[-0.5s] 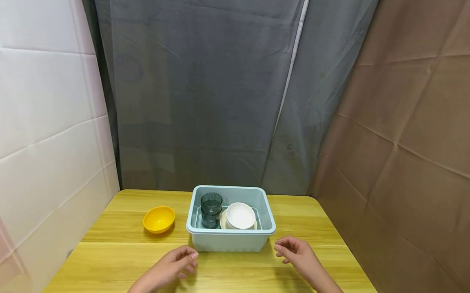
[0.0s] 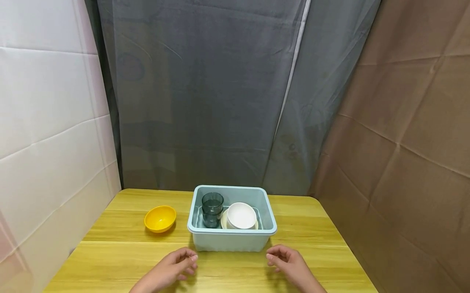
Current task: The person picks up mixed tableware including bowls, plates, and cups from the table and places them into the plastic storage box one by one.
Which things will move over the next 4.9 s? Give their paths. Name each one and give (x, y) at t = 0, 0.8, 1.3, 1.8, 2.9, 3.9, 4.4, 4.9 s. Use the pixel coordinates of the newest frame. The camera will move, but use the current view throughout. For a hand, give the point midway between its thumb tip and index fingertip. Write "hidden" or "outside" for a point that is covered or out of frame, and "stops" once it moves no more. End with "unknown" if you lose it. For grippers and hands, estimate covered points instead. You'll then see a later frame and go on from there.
yellow bowl: (160, 219) (160, 219) (161, 219) (161, 219) (162, 249) (199, 265) (220, 268) (227, 267)
left hand: (202, 258) (158, 219) (151, 215) (152, 218) (156, 244) (193, 260) (213, 263) (219, 262)
right hand: (273, 255) (271, 260) (269, 264) (269, 266) (273, 264) (249, 264) (242, 264) (243, 262)

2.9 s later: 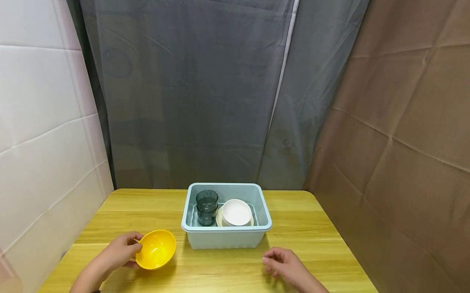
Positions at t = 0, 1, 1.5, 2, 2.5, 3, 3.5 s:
yellow bowl: (156, 249) (194, 265) (216, 266) (222, 265) (226, 269) (239, 260) hidden
left hand: (150, 245) (189, 259) (208, 261) (215, 260) (217, 255) (200, 254) unknown
right hand: (268, 260) (245, 261) (238, 261) (239, 259) (242, 261) (253, 251) unknown

